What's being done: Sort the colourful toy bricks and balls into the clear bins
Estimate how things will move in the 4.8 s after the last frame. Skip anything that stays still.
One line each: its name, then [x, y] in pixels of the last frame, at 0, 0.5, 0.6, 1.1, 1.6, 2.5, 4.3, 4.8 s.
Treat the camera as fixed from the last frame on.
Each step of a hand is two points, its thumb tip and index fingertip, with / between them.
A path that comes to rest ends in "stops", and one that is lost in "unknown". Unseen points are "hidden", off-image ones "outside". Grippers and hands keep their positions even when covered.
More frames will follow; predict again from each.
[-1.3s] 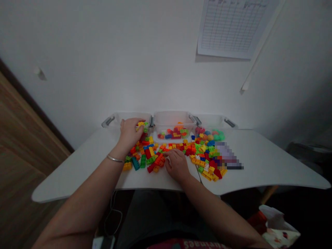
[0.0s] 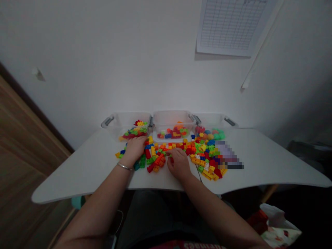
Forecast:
lime green brick: hidden hidden hidden [169, 154] [169, 154] [169, 156] [163, 132] [163, 132]
left hand: [143, 142]/[148, 138] [146, 142]/[150, 141] [146, 142]/[149, 141] [147, 142]/[149, 140] [159, 147]/[160, 140] [164, 158]/[166, 153] [155, 160]/[155, 155] [155, 160]/[154, 155]
right hand: [171, 158]/[166, 155] [170, 158]/[166, 156] [170, 158]/[166, 156] [170, 159]/[165, 157] [170, 157]/[167, 151] [168, 158]/[166, 153] [162, 137]/[159, 136] [161, 150]/[159, 151]

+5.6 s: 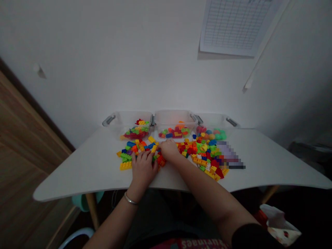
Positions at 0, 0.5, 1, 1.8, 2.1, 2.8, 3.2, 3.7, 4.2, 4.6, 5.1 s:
small yellow brick: hidden hidden hidden hidden hidden hidden [188, 150] [189, 150] [193, 122] [178, 120] [177, 134]
right hand: [160, 148]/[157, 150] [161, 147]/[161, 148] [174, 141]/[171, 138] [210, 126]/[209, 126] [205, 128]/[206, 126] [190, 154]/[186, 151] [187, 156]/[185, 152] [189, 151]/[186, 145] [193, 124]/[194, 119] [179, 120]/[179, 118] [178, 122]/[179, 124]

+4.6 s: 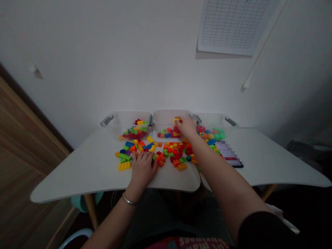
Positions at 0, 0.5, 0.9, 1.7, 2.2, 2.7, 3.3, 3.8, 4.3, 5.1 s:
small yellow brick: [177, 120] [176, 133] stops
small green brick: hidden hidden hidden [167, 154] [167, 154] [167, 155] [149, 140] [133, 123] hidden hidden
left hand: [156, 160]/[155, 154] [156, 160]/[156, 154] [156, 160]/[155, 154] [156, 160]/[156, 155] [156, 160]/[156, 154] [165, 161]/[165, 158] [155, 141]/[154, 140] [134, 124]/[134, 123] [138, 124]/[136, 125] [163, 164]/[163, 153]
right hand: [178, 120]/[177, 118] [177, 121]/[177, 124] [183, 136]/[180, 131] [186, 159]/[181, 155] [178, 157]/[175, 150] [171, 162]/[168, 158] [174, 161]/[171, 158] [177, 160]/[174, 159] [175, 161]/[173, 160] [179, 158]/[176, 156]

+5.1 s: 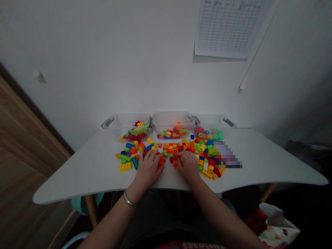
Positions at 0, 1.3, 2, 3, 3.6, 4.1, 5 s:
small lime green brick: [167, 154] [167, 154] [167, 154] [167, 154] [161, 150] [135, 124] hidden
left hand: [163, 165]/[163, 154] [163, 165]/[162, 156] [163, 165]/[163, 156] [164, 161]/[164, 155] [162, 149]/[162, 147] [135, 125]/[138, 123] [142, 128]/[142, 129]
right hand: [179, 159]/[176, 157] [183, 152]/[183, 151] [183, 153]/[183, 151] [172, 160]/[172, 159] [174, 160]/[172, 157] [173, 161]/[171, 159] [175, 162]/[173, 157]

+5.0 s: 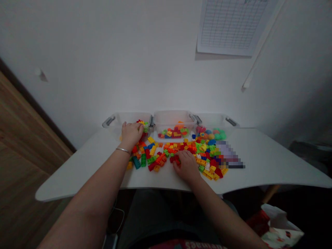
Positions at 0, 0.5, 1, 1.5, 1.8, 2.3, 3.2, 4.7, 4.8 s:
yellow-orange rectangular brick: [181, 167] [181, 167] [181, 167] [181, 167] [181, 167] [181, 167] [181, 167] [187, 153] [191, 140]
small red brick: hidden hidden hidden [181, 155] [190, 142] [183, 119] hidden hidden hidden
left hand: [143, 127]/[142, 128] [152, 144]/[155, 139] [165, 169]/[168, 158] [163, 165]/[165, 156] stops
right hand: [176, 161]/[174, 156] [173, 164]/[175, 161] [174, 163]/[173, 160] [179, 155]/[176, 152] [187, 140]/[186, 139] [180, 117]/[179, 117] [187, 125]/[183, 125] [184, 153]/[185, 153] [187, 140]/[188, 140]

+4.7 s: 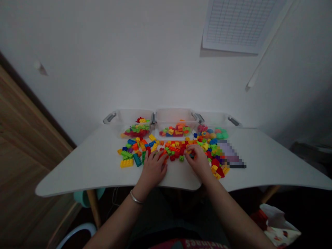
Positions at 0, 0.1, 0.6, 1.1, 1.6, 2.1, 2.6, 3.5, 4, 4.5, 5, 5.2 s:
yellow-orange rectangular brick: [189, 151] [194, 139] [176, 120] [174, 129] [174, 129] [174, 129] [174, 129] [174, 129] [174, 129] hidden hidden hidden
long red brick: hidden hidden hidden hidden hidden hidden [175, 156] [174, 158] [186, 128] [176, 120] [175, 126] [175, 126]
right hand: [186, 151]/[187, 152] [189, 138]/[190, 138] [173, 118]/[174, 119] [172, 119]/[175, 123] [179, 132]/[176, 129] [175, 158]/[174, 153] [177, 157]/[175, 153] [174, 160]/[174, 156] [183, 129]/[182, 128] [171, 120]/[173, 121] [180, 115]/[176, 117] [182, 131]/[179, 129]

